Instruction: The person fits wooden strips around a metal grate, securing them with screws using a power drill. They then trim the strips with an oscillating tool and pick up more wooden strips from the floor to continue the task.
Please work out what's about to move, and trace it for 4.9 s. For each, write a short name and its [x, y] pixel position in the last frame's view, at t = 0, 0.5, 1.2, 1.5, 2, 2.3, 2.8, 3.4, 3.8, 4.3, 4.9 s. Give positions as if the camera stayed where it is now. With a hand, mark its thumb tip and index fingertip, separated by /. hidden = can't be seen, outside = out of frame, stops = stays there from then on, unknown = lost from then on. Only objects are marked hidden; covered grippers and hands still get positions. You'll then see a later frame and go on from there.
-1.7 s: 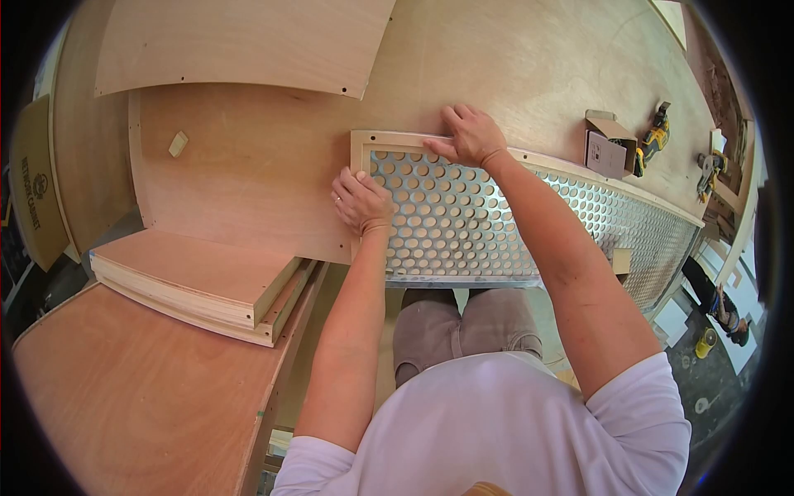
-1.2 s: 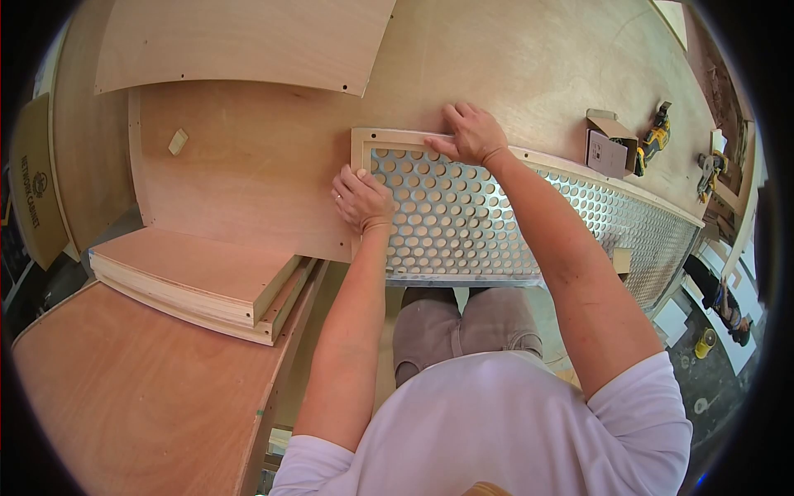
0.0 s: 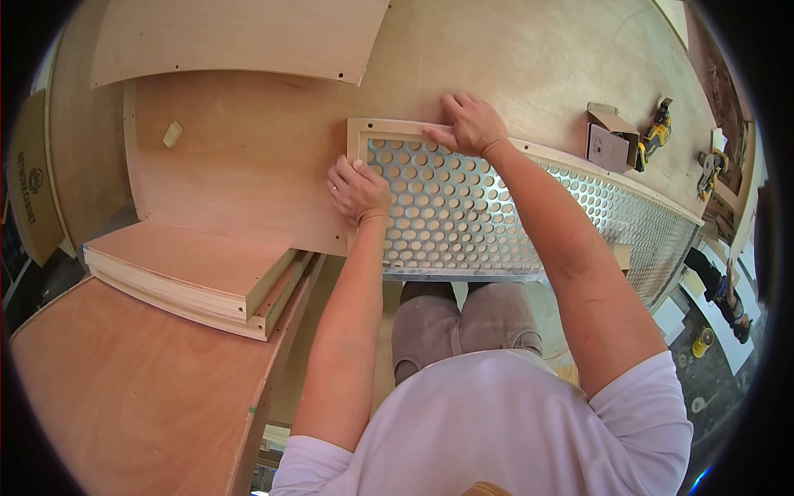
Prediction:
short wooden strip: [352, 238] [351, 240] [350, 238] [350, 237] [350, 237] [352, 233] [348, 249] [342, 241] [339, 241] [342, 242] [343, 261]
left hand: [359, 162]/[344, 157] [359, 163]/[345, 157] [358, 163]/[346, 157] [359, 164]/[348, 157] [361, 164]/[349, 157] [358, 163]/[347, 157] [356, 165]/[344, 161] [355, 166]/[342, 162] [354, 168]/[341, 161] [366, 169]/[340, 160] [368, 207]/[340, 195]
right hand: [427, 129]/[449, 110] [428, 128]/[450, 111] [415, 195]/[418, 174] [417, 204]/[416, 180] [420, 205]/[420, 179] [419, 203]/[418, 176] [418, 195]/[415, 180] [362, 139]/[339, 131] [358, 145]/[345, 142] [361, 143]/[341, 138] [363, 147]/[341, 149]

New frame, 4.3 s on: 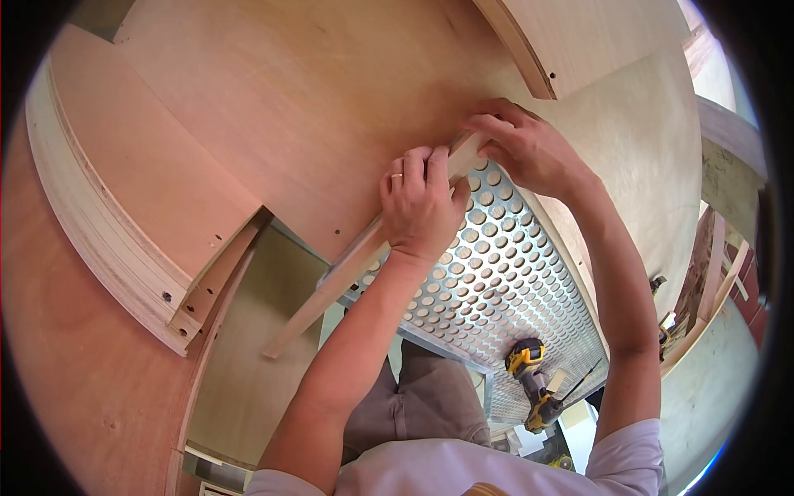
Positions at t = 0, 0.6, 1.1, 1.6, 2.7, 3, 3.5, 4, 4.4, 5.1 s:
short wooden strip: [363, 249] [345, 274] [337, 280] [366, 254] [345, 273] [347, 272] [347, 271] [351, 266] stops
left hand: [455, 181]/[443, 150] [422, 226]/[407, 190] [333, 302]/[316, 284] [376, 263]/[358, 237] [423, 209]/[412, 187] [422, 207]/[415, 188] [427, 205]/[419, 182] [459, 178]/[448, 152] stops
right hand: [486, 153]/[472, 128] [481, 158]/[461, 139] [481, 153]/[459, 134] [480, 149]/[461, 134] [480, 155]/[461, 137] [479, 156]/[460, 133] [482, 156]/[465, 138] [482, 153]/[465, 139] [496, 145]/[481, 114] [488, 144]/[472, 130]

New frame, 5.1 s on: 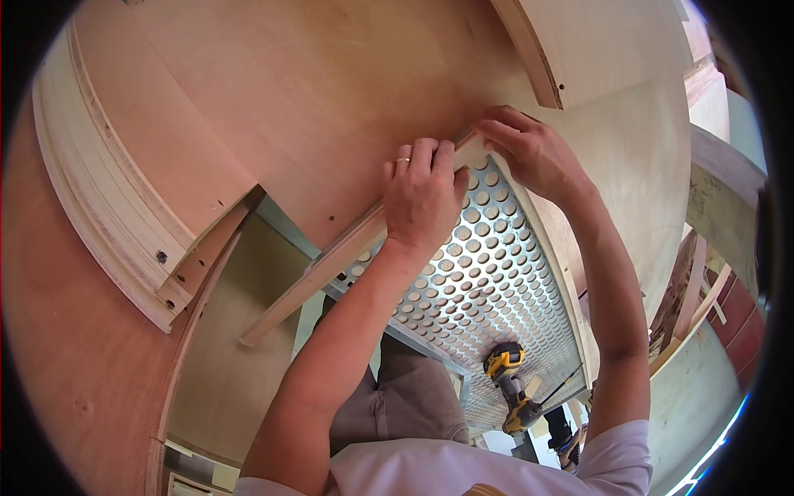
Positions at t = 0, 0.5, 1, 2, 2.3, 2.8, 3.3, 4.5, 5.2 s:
short wooden strip: [347, 249] [348, 250] [348, 251] [361, 251] [457, 158] [371, 233] [461, 155] [346, 253] [346, 252]
yellow and black cordless drill: [511, 388] [511, 388] [511, 388] [511, 388] [511, 388] [515, 395] [537, 396] [587, 306] [603, 291]
left hand: [462, 174]/[450, 147] [461, 175]/[450, 148] [461, 176]/[450, 147] [467, 164]/[457, 146] [466, 164]/[452, 143] [463, 154]/[447, 136] [468, 161]/[452, 143] stops
right hand: [493, 144]/[481, 129] [494, 145]/[477, 132] [495, 143]/[479, 130] [534, 177]/[533, 162] [459, 367]/[453, 366] [502, 385]/[522, 380] [519, 394]/[531, 383] [561, 323]/[576, 301] [590, 326]/[601, 302]

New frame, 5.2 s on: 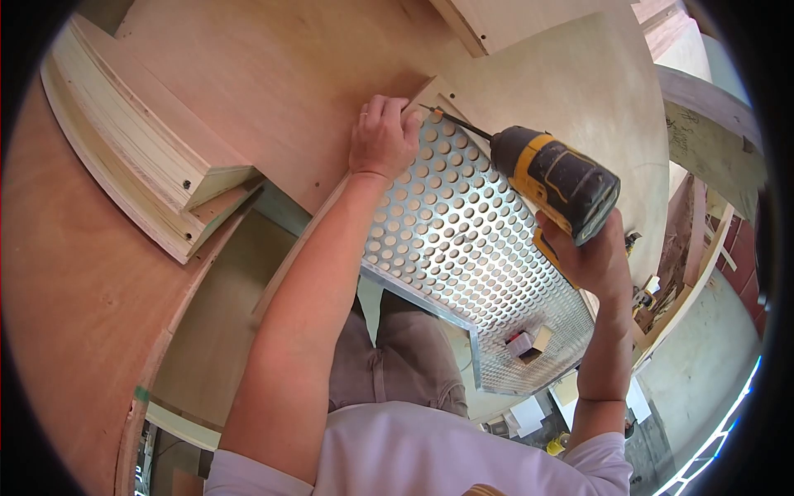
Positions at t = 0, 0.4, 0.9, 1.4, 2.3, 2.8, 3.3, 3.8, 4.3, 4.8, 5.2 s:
short wooden strip: [329, 205] [324, 210] [326, 209] [330, 204] [333, 197] [398, 130] [313, 219] stops
yellow and black cordless drill: [553, 192] [561, 172] [550, 135] [550, 130] [545, 134] [534, 150] [537, 163] [528, 162] [523, 155] [518, 157] [514, 166]
small dark screw: [424, 107] [422, 106] [424, 106] [423, 111] [423, 112] [429, 108] [415, 87] [408, 86] stops
left hand: [415, 114]/[406, 104] [415, 116]/[405, 105] [416, 116]/[406, 105] [424, 125]/[406, 104] [427, 129]/[395, 100] [411, 144]/[379, 118] [413, 140]/[384, 120] stops
right hand: [547, 224]/[550, 199] [551, 208]/[552, 183] [553, 185]/[557, 161] [542, 185]/[542, 148] [537, 182]/[542, 147] [538, 191]/[541, 166] [533, 210]/[526, 153] [519, 208]/[522, 161] [518, 205]/[517, 155] [514, 204]/[517, 157] [510, 208]/[519, 165]

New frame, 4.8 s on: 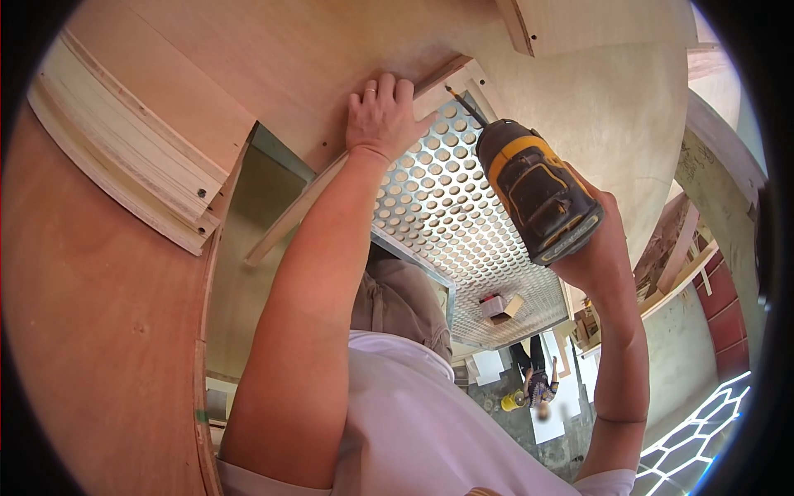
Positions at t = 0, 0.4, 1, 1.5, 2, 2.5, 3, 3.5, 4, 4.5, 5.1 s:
short wooden strip: [319, 187] [319, 188] [321, 187] [320, 185] [320, 184] [320, 184] [322, 182] [324, 181] [325, 181] [322, 182] [435, 99]
yellow and black cordless drill: [538, 192] [532, 200] [535, 194] [537, 193] [536, 194] [539, 195] [540, 193] [538, 192] [535, 190] [525, 185] [567, 259]
right hand: [522, 233]/[538, 192] [517, 235]/[537, 200] [518, 233]/[541, 199] [524, 229]/[541, 188] [526, 230]/[541, 190] [530, 230]/[546, 193] [532, 230]/[549, 195] [535, 228]/[554, 197] [534, 222]/[552, 194] [533, 210]/[540, 176] [560, 251]/[572, 231]

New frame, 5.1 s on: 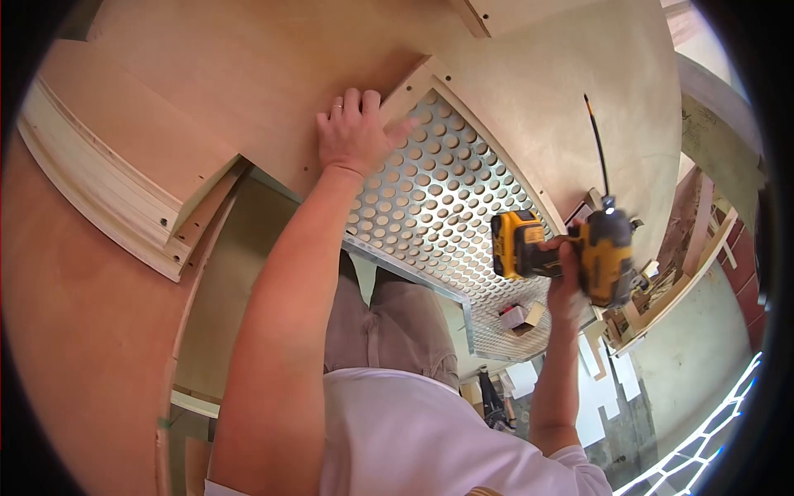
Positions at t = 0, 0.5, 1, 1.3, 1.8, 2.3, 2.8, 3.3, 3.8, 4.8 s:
short wooden strip: [399, 104] [407, 80] [334, 163] [311, 199] [314, 190] [307, 174] [303, 160] [304, 162] [306, 190] [306, 190]
yellow and black cordless drill: [574, 254] [501, 278] [501, 285] [501, 284] [501, 280] [499, 284] [499, 284] [499, 284] [499, 284] [455, 308]
small dark screw: hidden hidden hidden hidden hidden hidden hidden hidden [480, 320] [346, 247]
left hand: [411, 125]/[370, 104] [407, 119]/[401, 84] [340, 193]/[322, 175] [309, 237]/[292, 221] [308, 236]/[293, 220] [302, 230]/[293, 216] [299, 223]/[286, 211] [299, 227]/[285, 213] [484, 321]/[481, 314] [333, 242]/[344, 244]
right hand: [564, 245]/[576, 221] [485, 273]/[491, 264] [489, 272]/[490, 267] [487, 270]/[491, 266] [486, 269]/[491, 263] [572, 273]/[573, 267] [597, 240]/[596, 235] [593, 241]/[593, 239] [487, 320]/[486, 320] [436, 317]/[440, 307]

